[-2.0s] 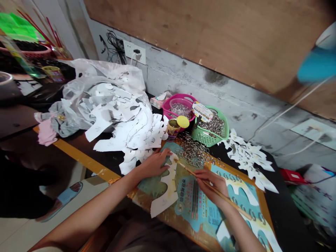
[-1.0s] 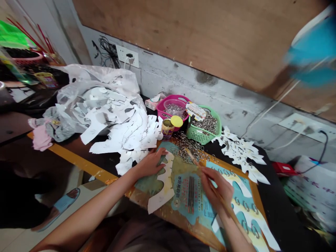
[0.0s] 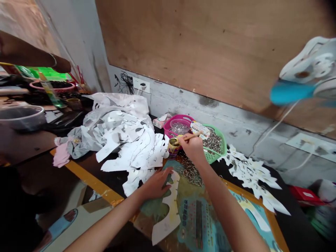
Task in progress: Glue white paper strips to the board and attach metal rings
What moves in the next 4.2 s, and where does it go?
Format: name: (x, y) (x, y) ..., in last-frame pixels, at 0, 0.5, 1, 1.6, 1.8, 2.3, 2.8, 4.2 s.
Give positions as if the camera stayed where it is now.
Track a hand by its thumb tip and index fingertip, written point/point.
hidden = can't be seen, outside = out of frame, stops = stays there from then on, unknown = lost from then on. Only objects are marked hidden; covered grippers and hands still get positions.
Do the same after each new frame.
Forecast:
long wooden glue brush: (188, 138) (217, 159) (217, 188) (215, 185) (216, 183) (214, 184) (217, 182) outside
right hand: (179, 137)/(182, 142) (211, 154)/(211, 158) (205, 182)/(202, 186) (205, 181)/(204, 186) (206, 180)/(205, 185) (207, 180)/(205, 186) (206, 175)/(203, 180) outside

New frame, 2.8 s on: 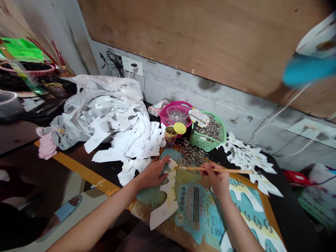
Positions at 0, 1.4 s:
long wooden glue brush: (215, 170) outside
right hand: (204, 164)/(201, 169) outside

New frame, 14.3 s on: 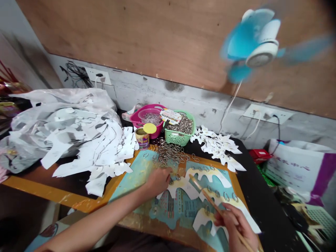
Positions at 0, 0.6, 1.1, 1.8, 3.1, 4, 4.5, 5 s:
long wooden glue brush: (220, 212) (197, 212) (202, 216) (211, 223) (220, 210) (225, 215) stops
right hand: (226, 213)/(224, 208) (199, 220)/(198, 216) unknown

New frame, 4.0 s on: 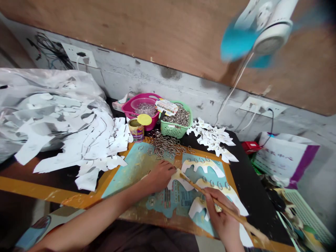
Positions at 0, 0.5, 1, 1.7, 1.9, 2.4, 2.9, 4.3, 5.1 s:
long wooden glue brush: (220, 204) (220, 206) (218, 204) (220, 205) (220, 204) (259, 209) (207, 152) (162, 122) (165, 132)
notched white paper strip: (176, 177) (176, 177) (174, 178) (173, 177) (163, 178) (167, 179) (157, 182) stops
left hand: (170, 176)/(175, 174) (169, 174)/(176, 170) (170, 174)/(176, 172) (166, 171)/(170, 168) (176, 195)/(181, 190) (182, 203)/(187, 192) (142, 182)/(146, 175) outside (130, 164)/(128, 152)
right hand: (209, 195)/(205, 192) (208, 197)/(205, 194) (208, 196)/(205, 193) (209, 197)/(207, 195) (209, 196)/(207, 193) (256, 205)/(255, 202) (201, 145)/(202, 145) (158, 118)/(159, 121) (169, 128)/(169, 131)

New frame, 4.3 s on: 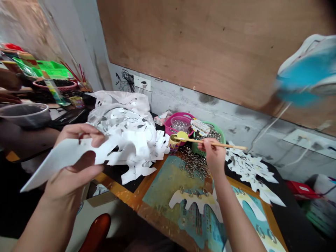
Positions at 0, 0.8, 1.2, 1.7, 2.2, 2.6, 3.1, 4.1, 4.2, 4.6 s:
long wooden glue brush: (208, 143) (206, 151) (222, 173) (220, 178) (212, 157) (201, 197) (180, 220) (193, 220) (196, 218) (207, 208)
notched white paper strip: (87, 148) (161, 196) stops
left hand: (110, 154)/(99, 132) (169, 174)/(167, 161) (165, 178)/(170, 171) (158, 203)/(162, 189) (158, 203)/(163, 190) (158, 203)/(163, 190) (158, 202)/(164, 191) (155, 209)/(163, 189) (154, 209)/(162, 189) (152, 211)/(162, 187)
right hand: (206, 139)/(203, 141) (211, 149)/(209, 151) (234, 176)/(230, 173) (232, 189)/(226, 181) (210, 151)/(207, 148) (189, 187)/(187, 184) (177, 204)/(170, 199) (180, 210)/(177, 202) (182, 207)/(179, 200) (191, 198)/(186, 197)

